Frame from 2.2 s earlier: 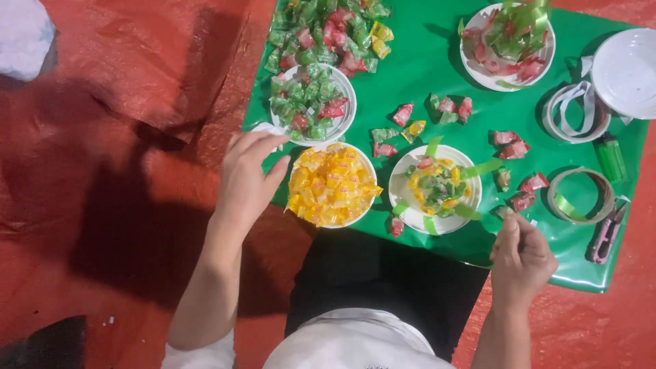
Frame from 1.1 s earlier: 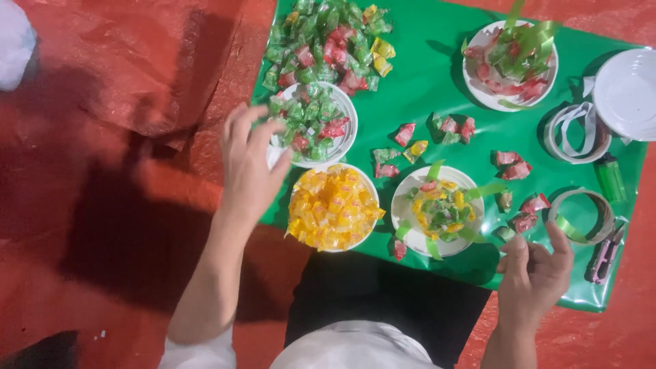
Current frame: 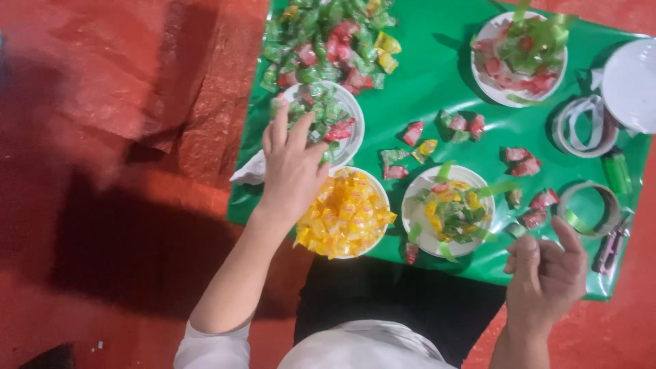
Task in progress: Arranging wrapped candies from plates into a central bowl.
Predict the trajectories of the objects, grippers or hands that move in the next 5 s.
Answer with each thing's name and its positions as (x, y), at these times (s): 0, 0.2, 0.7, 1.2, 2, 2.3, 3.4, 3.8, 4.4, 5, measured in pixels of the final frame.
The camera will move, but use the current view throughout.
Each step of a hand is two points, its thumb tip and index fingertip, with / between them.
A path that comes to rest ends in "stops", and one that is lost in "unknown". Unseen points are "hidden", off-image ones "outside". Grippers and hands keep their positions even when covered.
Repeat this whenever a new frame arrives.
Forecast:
green wrapped candy: (394, 157) (394, 157) (394, 157) (394, 157) (394, 157) (394, 157) (383, 168) (404, 181) (447, 299) (507, 258)
left hand: (329, 164)/(325, 147) (322, 165)/(321, 156) (351, 203)/(361, 187) (417, 257)/(427, 247) (393, 243)/(398, 231) (327, 198)/(331, 182) (388, 181)/(381, 167) (397, 194)/(408, 174) (434, 302)/(449, 288) (447, 317)/(464, 302)
right hand: (527, 242)/(556, 224) (521, 243)/(547, 226) (516, 250)/(530, 235) (476, 263)/(481, 255) (498, 253)/(499, 247) (489, 251)/(498, 253) (504, 261)/(514, 253) (515, 264)/(521, 257) (441, 315)/(449, 294) (511, 272)/(523, 255)

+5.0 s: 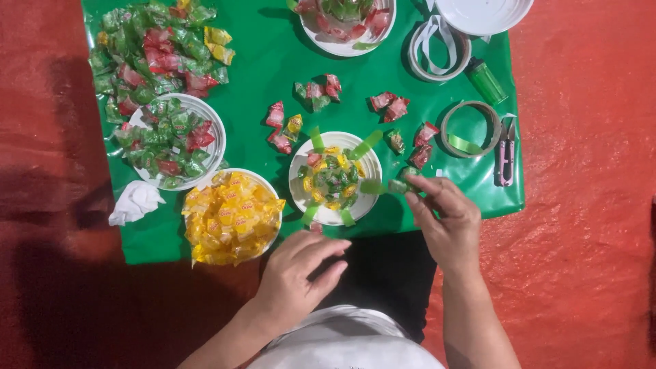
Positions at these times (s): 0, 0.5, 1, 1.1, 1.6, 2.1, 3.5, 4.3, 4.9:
green wrapped candy: (400, 187) (387, 186) (374, 201) (373, 200) (367, 220) (331, 255) (296, 192) (308, 192) (309, 189)
left hand: (342, 265)/(345, 246) (328, 262)/(331, 243) (324, 260)/(323, 243) (324, 261)/(325, 245) (311, 251)/(308, 233) (312, 261)/(307, 251) (283, 209)/(289, 190) (296, 199)/(305, 188) (297, 195)/(304, 186)
right hand: (407, 198)/(409, 177) (392, 198)/(396, 181) (386, 213)/(382, 194) (382, 214)/(379, 191) (367, 239)/(375, 215) (332, 263)/(335, 253) (370, 231)/(373, 204) (400, 216)/(409, 191) (400, 216)/(409, 192)

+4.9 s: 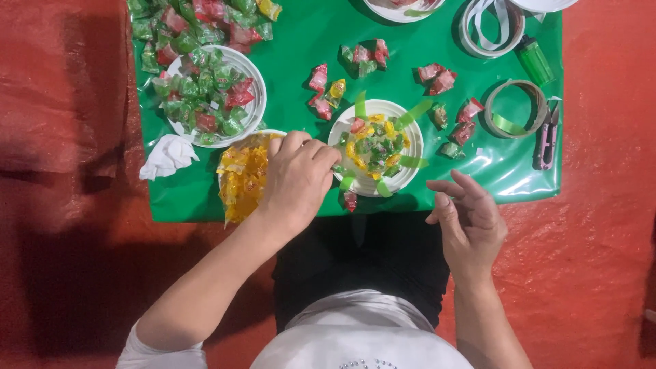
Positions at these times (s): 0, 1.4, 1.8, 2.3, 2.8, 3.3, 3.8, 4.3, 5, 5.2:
green wrapped candy: (339, 163) (345, 163) (341, 164) (342, 161) (335, 161) (326, 155) stops
left hand: (330, 167)/(340, 158) (342, 167)/(350, 161) (337, 157)/(342, 156) (336, 154)/(340, 152) (328, 157)/(331, 153) (314, 158)/(324, 146) (328, 169)/(327, 159) (331, 169)/(329, 160) (334, 170)/(329, 160) (342, 172)/(330, 163)
right hand: (441, 195)/(455, 170) (410, 197)/(410, 185) (415, 194)/(417, 182) (421, 191)/(424, 179) (433, 181)/(437, 168) (452, 178)/(458, 162) (456, 174)/(461, 160) (452, 178)/(458, 165) (444, 175)/(448, 164) (442, 173)/(443, 165)

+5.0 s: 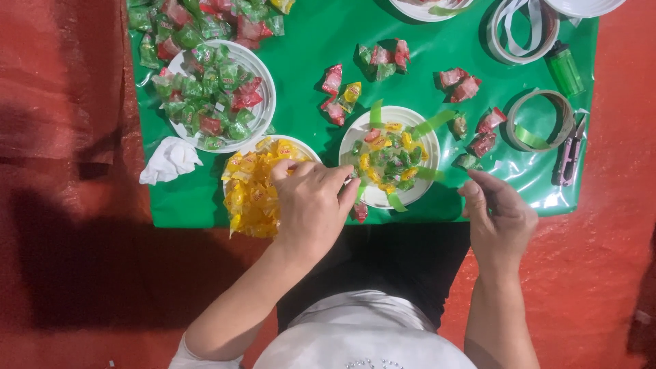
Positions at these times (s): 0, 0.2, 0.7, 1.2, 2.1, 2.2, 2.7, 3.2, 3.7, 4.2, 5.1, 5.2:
left hand: (354, 177)/(350, 167) (362, 179)/(349, 168) (364, 181)/(349, 168) (362, 186)/(351, 168) (359, 187)/(351, 172) (358, 188)/(350, 172) (357, 188)/(351, 171) (359, 188)/(354, 172) (359, 194)/(355, 174) (364, 192)/(352, 174) stops
right hand: (468, 185)/(473, 173) (467, 183)/(468, 174) (455, 179)/(460, 169) (455, 176)/(459, 165) (415, 206)/(416, 191) (415, 206)/(417, 191) (416, 197)/(415, 184) (407, 194)/(416, 180) (410, 190)/(418, 176) (411, 189)/(419, 175) stops

